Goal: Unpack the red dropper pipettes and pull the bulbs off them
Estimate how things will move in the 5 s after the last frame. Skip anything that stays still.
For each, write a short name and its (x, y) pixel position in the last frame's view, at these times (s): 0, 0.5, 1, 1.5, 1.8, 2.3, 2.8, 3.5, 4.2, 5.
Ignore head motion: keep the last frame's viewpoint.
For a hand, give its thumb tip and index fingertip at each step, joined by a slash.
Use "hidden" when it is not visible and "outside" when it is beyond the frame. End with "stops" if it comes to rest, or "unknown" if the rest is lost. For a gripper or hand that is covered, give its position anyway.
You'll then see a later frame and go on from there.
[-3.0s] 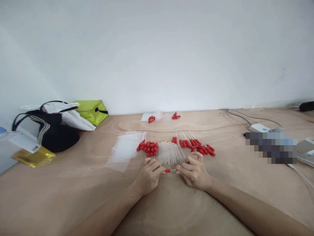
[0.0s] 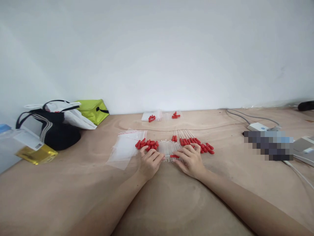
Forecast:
red rubber bulb: (174, 156) (182, 156) (193, 145) (189, 148) hidden hidden hidden hidden hidden hidden
clear pipette tube: (166, 156) (157, 155) (158, 145) (160, 149) hidden hidden hidden hidden hidden hidden
red rubber bulb: (182, 142) (182, 142) (182, 142) (182, 142) (182, 142) (182, 141) (174, 153) (174, 162) (183, 157) (188, 147)
clear pipette tube: (179, 134) (179, 134) (179, 134) (179, 134) (179, 134) (178, 134) (165, 152) (167, 161) (158, 156) (162, 148)
left hand: (164, 156)/(163, 157) (153, 157)/(155, 160) (152, 153)/(158, 145) (161, 156)/(163, 157) (166, 161)/(166, 155) (166, 161)/(162, 150) (160, 154)/(162, 147) (164, 160)/(164, 162) (156, 158)/(161, 158) (161, 152)/(164, 151)
right hand: (175, 159)/(174, 155) (186, 157)/(184, 159) (194, 146)/(193, 144) (189, 148)/(190, 150) (189, 146)/(189, 149) (186, 140)/(188, 144) (180, 153)/(178, 153) (175, 162)/(175, 161) (184, 159)/(182, 159) (188, 147)/(189, 148)

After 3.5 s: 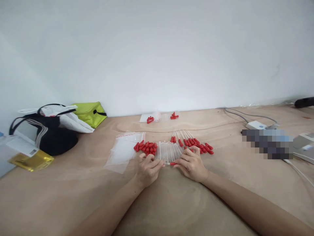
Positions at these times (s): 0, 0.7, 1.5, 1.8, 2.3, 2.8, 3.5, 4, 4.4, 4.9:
red rubber bulb: (173, 164) (182, 159) (187, 149) (187, 151) hidden hidden hidden hidden hidden hidden
clear pipette tube: (166, 164) (157, 159) (161, 150) hidden hidden hidden hidden hidden hidden hidden
red rubber bulb: (181, 143) (181, 143) (181, 143) (181, 143) (184, 140) (183, 139) (173, 161) (174, 163) stops
clear pipette tube: (177, 135) (177, 135) (177, 135) (177, 135) (179, 135) (178, 134) (166, 161) (167, 163) (167, 164) (168, 165)
left hand: (164, 162)/(163, 164) (155, 160)/(160, 160) (160, 154)/(163, 153) (166, 158)/(169, 156) (168, 162)/(167, 155) (162, 157)/(165, 155) (167, 161)/(170, 161) (166, 162)/(168, 163) (165, 162)/(168, 164) (165, 163)/(168, 166)
right hand: (175, 165)/(175, 163) (184, 161)/(182, 161) (187, 149)/(189, 149) (187, 148)/(188, 149) (181, 140)/(185, 142) (181, 138)/(184, 143) (176, 160)/(173, 157) (180, 164)/(176, 164) (181, 164)/(177, 164) (183, 165)/(177, 166)

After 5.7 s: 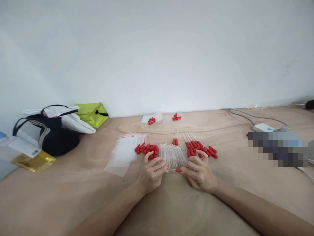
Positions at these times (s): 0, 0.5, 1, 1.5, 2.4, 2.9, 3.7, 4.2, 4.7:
red rubber bulb: (179, 170) (192, 158) (193, 149) (190, 152) hidden hidden hidden hidden hidden
clear pipette tube: (171, 170) (157, 160) (159, 150) (164, 154) hidden hidden hidden hidden hidden
red rubber bulb: (177, 142) (177, 142) (177, 142) (177, 142) (177, 143) (183, 156) (196, 153) (189, 140) (186, 151)
clear pipette tube: (176, 134) (176, 134) (176, 134) (176, 134) (176, 135) (172, 156) (155, 153) (161, 148) (168, 153)
left hand: (165, 167)/(168, 171) (152, 161)/(156, 160) (156, 152)/(159, 146) (173, 162)/(173, 155) (171, 169)/(167, 153) (165, 157)/(163, 145) (153, 156)/(156, 157) (160, 153)/(165, 145) (178, 163)/(177, 159)
right hand: (185, 171)/(181, 171) (194, 162)/(191, 160) (194, 149)/(194, 146) (187, 154)/(188, 152) (178, 139)/(182, 141) (186, 156)/(186, 157) (195, 155)/(193, 155) (192, 141)/(193, 141) (187, 150)/(191, 153)

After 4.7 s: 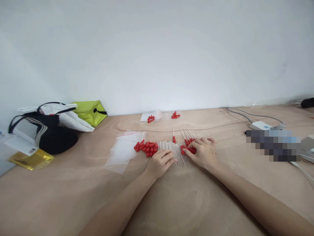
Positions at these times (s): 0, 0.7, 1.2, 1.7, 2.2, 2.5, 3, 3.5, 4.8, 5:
red rubber bulb: (174, 140) (175, 138) (184, 157) (175, 161) (182, 159) (190, 145) (188, 148) hidden hidden hidden
clear pipette tube: (173, 132) (171, 132) (174, 158) (169, 161) (167, 159) (160, 146) (169, 147) hidden hidden hidden
red rubber bulb: (186, 142) (186, 142) (186, 142) (186, 142) (186, 142) (186, 142) (186, 142) (186, 142) (184, 159) (180, 160)
clear pipette tube: hidden hidden (183, 134) (183, 134) (183, 134) (183, 134) (183, 134) (183, 134) (174, 159) (173, 160)
left hand: (177, 161)/(175, 156) (172, 159)/(167, 146) (172, 161)/(171, 155) (170, 161)/(170, 162) (164, 159)/(165, 161) (157, 152)/(162, 144) (168, 152)/(172, 144) (168, 173)/(171, 153) (172, 160)/(174, 153) (173, 160)/(174, 160)
right hand: (186, 148)/(190, 151) (173, 136)/(177, 137) (185, 159)/(184, 158) (178, 162)/(177, 162) (186, 159)/(183, 160) (192, 145)/(188, 142) (188, 146)/(190, 147) (191, 143)/(191, 147) (183, 160)/(183, 161) (180, 160)/(179, 159)

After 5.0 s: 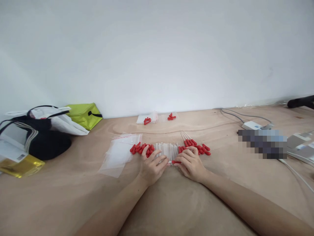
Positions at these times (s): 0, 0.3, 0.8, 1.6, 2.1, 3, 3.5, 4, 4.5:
red rubber bulb: (176, 162) (175, 162) (184, 155) (189, 145) hidden hidden hidden hidden hidden
clear pipette tube: (169, 162) (168, 163) (157, 154) (161, 150) hidden hidden hidden hidden hidden
red dropper pipette: (185, 142) (185, 142) (185, 142) (185, 142) (185, 141) (181, 136) (171, 159) (171, 163) (172, 165)
left hand: (169, 162)/(170, 162) (167, 162)/(169, 163) (157, 156)/(160, 156) (160, 153)/(163, 152) (169, 166)/(166, 156) (158, 154)/(156, 143) (168, 160)/(168, 160) (167, 162)/(168, 164) (166, 163)/(167, 166)
right hand: (176, 162)/(175, 161) (177, 162)/(174, 162) (185, 155)/(181, 155) (188, 145)/(190, 147) (188, 139)/(189, 144) (185, 139)/(185, 140) (175, 160)/(173, 156) (178, 164)/(176, 164) (179, 166)/(177, 167)

